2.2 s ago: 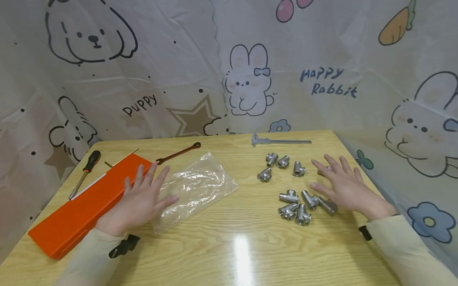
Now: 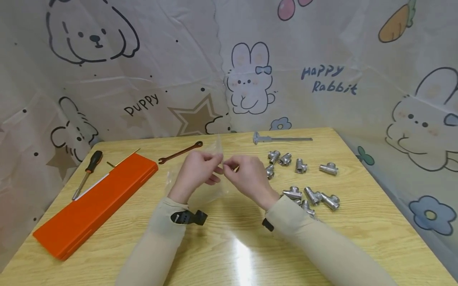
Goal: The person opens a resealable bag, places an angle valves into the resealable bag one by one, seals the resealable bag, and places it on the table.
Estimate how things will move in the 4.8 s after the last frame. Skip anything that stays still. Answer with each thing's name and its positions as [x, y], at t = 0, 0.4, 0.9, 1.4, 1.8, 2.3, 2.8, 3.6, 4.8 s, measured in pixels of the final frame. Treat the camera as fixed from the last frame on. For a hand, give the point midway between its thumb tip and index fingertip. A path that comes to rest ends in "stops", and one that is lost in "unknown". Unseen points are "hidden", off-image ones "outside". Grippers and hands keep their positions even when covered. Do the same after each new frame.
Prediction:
clear resealable plastic bag: [209, 171] [210, 168] [225, 165] [225, 164] [225, 166] [229, 167] [226, 159] [229, 159] [221, 180]
left hand: [223, 158] [223, 163] [225, 166] [228, 169] [229, 171] [226, 168] [215, 162] [218, 159] [206, 166]
right hand: [224, 166] [220, 169] [225, 169] [226, 166] [227, 167] [235, 168] [239, 164] [239, 166] [241, 176]

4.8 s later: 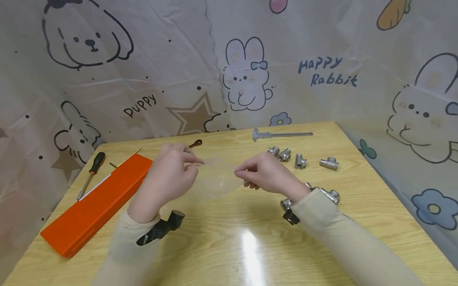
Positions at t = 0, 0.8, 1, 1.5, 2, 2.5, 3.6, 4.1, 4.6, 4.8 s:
clear resealable plastic bag: [213, 179] [225, 188] [227, 190] [225, 187] [225, 184] [226, 184] [229, 194] stops
left hand: [199, 164] [221, 184] [225, 183] [234, 187] [214, 189] [219, 190] [235, 188] [236, 191] stops
right hand: [236, 174] [243, 182] [244, 183] [243, 179] [247, 176] [247, 179] [246, 183] [252, 187] [255, 188] [256, 187]

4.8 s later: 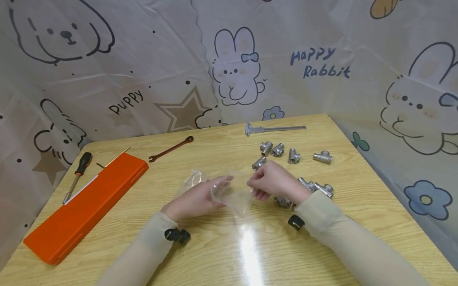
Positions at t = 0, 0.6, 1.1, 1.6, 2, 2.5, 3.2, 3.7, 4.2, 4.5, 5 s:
clear resealable plastic bag: [222, 193] [221, 197] [223, 205] [222, 202] [221, 201] [221, 201] [216, 200] [215, 200] [216, 201] [215, 203] [219, 206]
silver angle valve: hidden [283, 185] [283, 185] [283, 185] [284, 185] [275, 171] [237, 190] [231, 195] [228, 197] [226, 201] [227, 203]
left hand: [230, 190] [228, 193] [234, 202] stops
right hand: [248, 185] [277, 179] [291, 180] [288, 178] [282, 184] [273, 175] [236, 192] [229, 199] [226, 205] [227, 205] [275, 186]

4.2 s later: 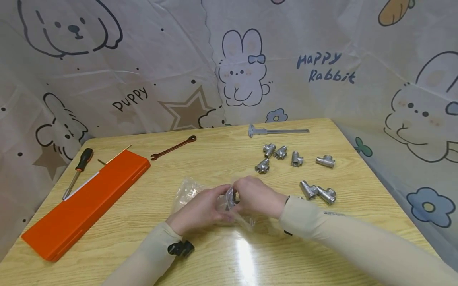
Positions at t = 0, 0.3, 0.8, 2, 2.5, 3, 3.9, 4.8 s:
silver angle valve: [288, 201] [288, 201] [288, 201] [279, 204] [261, 198] [234, 203] [231, 206] [235, 205]
right hand: [229, 206] [231, 205] [279, 188] [274, 202] [257, 198] [231, 208] [265, 184] [322, 193]

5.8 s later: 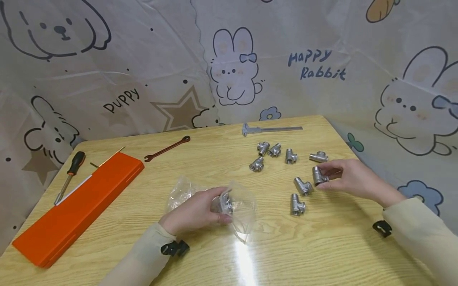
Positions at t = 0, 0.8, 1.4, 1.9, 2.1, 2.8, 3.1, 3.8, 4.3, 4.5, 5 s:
silver angle valve: [320, 176] [243, 204] [230, 205] [231, 210] [231, 210] [232, 210] [232, 209] [232, 210] [231, 210] [231, 210] hidden
silver angle valve: [303, 186] [303, 186] [303, 186] [303, 186] [303, 186] [303, 186] [303, 186] [301, 188] [280, 185] [263, 195] [229, 204]
right hand: [314, 178] [240, 206] [227, 211] [251, 194] [279, 179] [307, 181] [301, 184] [297, 186] [274, 184] [259, 194] [228, 204]

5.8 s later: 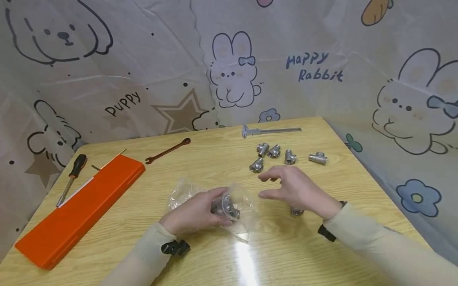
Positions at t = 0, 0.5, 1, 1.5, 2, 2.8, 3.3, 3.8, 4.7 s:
silver angle valve: [296, 211] [296, 211] [296, 211] [294, 204] [266, 196] [230, 208] [229, 209] [231, 210] hidden
right hand: [258, 186] [296, 191] [292, 199] [289, 200] [264, 196] [225, 214] [233, 207] [275, 169] [319, 162]

